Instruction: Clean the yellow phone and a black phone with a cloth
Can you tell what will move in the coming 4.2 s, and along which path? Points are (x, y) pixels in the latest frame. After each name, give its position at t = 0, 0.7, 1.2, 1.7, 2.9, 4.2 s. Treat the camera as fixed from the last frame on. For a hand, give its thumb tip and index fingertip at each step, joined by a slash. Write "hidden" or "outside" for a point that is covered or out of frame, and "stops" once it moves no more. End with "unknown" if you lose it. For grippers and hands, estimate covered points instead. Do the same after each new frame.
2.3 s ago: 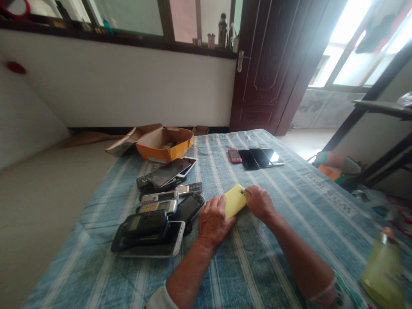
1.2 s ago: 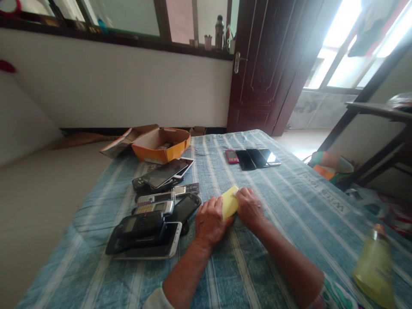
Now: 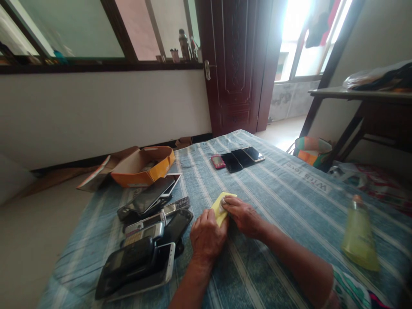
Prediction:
small white cloth: (223, 203) (225, 199) (221, 204) (220, 206) (224, 190) (219, 195)
right hand: (232, 211)/(218, 207) (233, 203)/(220, 200) (227, 212)/(214, 208) (226, 212)/(215, 209) (232, 195)/(220, 189) (227, 204)/(214, 199)

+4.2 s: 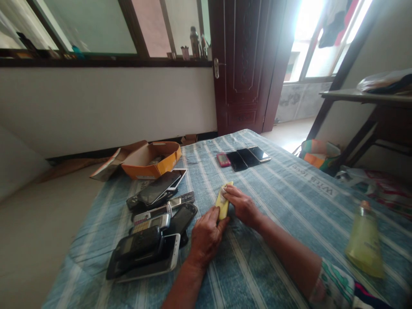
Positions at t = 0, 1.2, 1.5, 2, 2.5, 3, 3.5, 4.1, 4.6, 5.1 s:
yellow phone with black screen: (223, 201) (223, 203) (224, 200) (224, 199) (224, 199) (226, 197) (226, 194) (228, 192) (230, 188) (229, 186)
small white cloth: (224, 191) (225, 190) (220, 204) (220, 206) (223, 209) (231, 201) (230, 197) (233, 194) (241, 188) (240, 188)
left hand: (227, 218)/(221, 209) (226, 220)/(224, 208) (226, 220)/(223, 211) (227, 218)/(222, 211) (227, 219)/(225, 212) (227, 217)/(228, 203) (230, 212)/(231, 203) (234, 206)/(234, 199) (238, 201)/(237, 192) (242, 198)/(239, 190)
right hand: (232, 201)/(219, 195) (232, 196)/(220, 192) (229, 211)/(217, 204) (228, 214)/(216, 210) (231, 214)/(219, 214) (235, 204)/(229, 203) (236, 208)/(224, 201) (239, 204)/(226, 200) (247, 192)/(237, 190) (246, 193)/(236, 188)

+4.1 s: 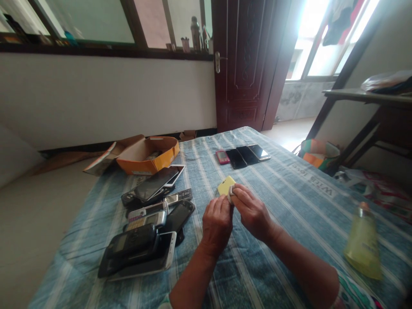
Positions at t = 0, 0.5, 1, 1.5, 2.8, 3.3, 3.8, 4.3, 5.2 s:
small white cloth: (232, 192) (240, 186) stops
left hand: (233, 205)/(232, 198) (236, 199)/(236, 190) (241, 196)/(237, 188) (240, 195)/(236, 188) (232, 194)/(231, 187) (234, 193)/(230, 190) (233, 192)/(230, 192) (232, 192)/(229, 195) (230, 194)/(228, 192)
right hand: (237, 203)/(224, 198) (246, 190)/(236, 188) (245, 191)/(234, 186) (243, 192)/(232, 187) (243, 193)/(233, 194) (243, 192)/(239, 191) (243, 192)/(238, 189) (242, 192)/(231, 191) (243, 191)/(234, 190)

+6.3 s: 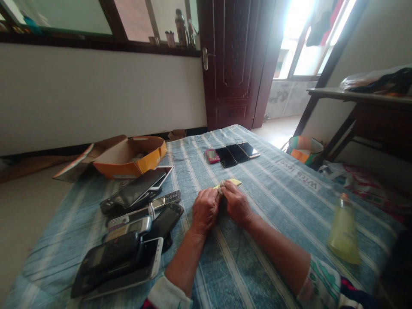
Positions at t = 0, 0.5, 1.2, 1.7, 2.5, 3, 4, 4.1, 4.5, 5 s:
small white cloth: (221, 187) (221, 187) (222, 188) (227, 184) (231, 181) (224, 184) (219, 190) (220, 188) (224, 186) (224, 187)
right hand: (226, 195)/(215, 189) (225, 197)/(215, 189) (225, 194)/(217, 191) (232, 191)/(221, 187) (235, 188)/(224, 183) (227, 193)/(218, 188) (223, 198)/(213, 194) (224, 196)/(214, 192) (227, 195)/(219, 193) (227, 196)/(218, 192)

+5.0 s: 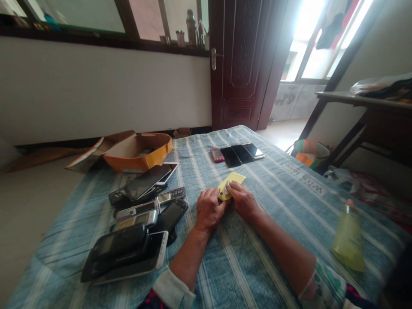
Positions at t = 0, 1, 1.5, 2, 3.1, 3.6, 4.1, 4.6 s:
yellow phone with black screen: (229, 185) (229, 184) (228, 188) (228, 198) (226, 193) stops
small white cloth: (229, 185) (245, 177) (226, 175) (237, 189) (236, 184) (232, 189) (238, 183) (230, 185)
left hand: (227, 199)/(222, 193) (218, 198)/(221, 179) (221, 197)/(226, 182) (228, 201)/(222, 189) (223, 206)/(217, 184) stops
right hand: (231, 195)/(223, 190) (251, 180)/(242, 174) (232, 182)/(224, 181) (243, 189)/(239, 194) (235, 190)/(234, 183) (234, 195)/(227, 194) (242, 188)/(234, 186) (232, 188)/(226, 188)

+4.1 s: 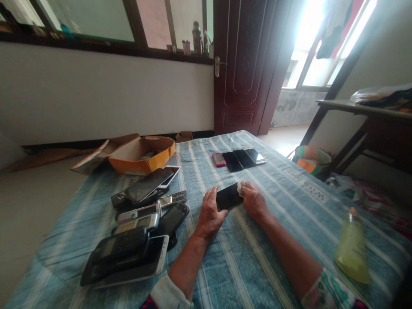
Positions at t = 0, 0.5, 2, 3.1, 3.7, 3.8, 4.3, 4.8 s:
small white cloth: (240, 188) (231, 189) (226, 192) (233, 190) (220, 195) (220, 195) (220, 194) (231, 191)
right hand: (244, 193)/(235, 190) (234, 192)/(227, 193) (229, 197)/(221, 193) (236, 194)/(230, 193) (224, 203)/(216, 200) (222, 201)/(214, 200) (225, 198)/(219, 200) (233, 197)/(228, 194)

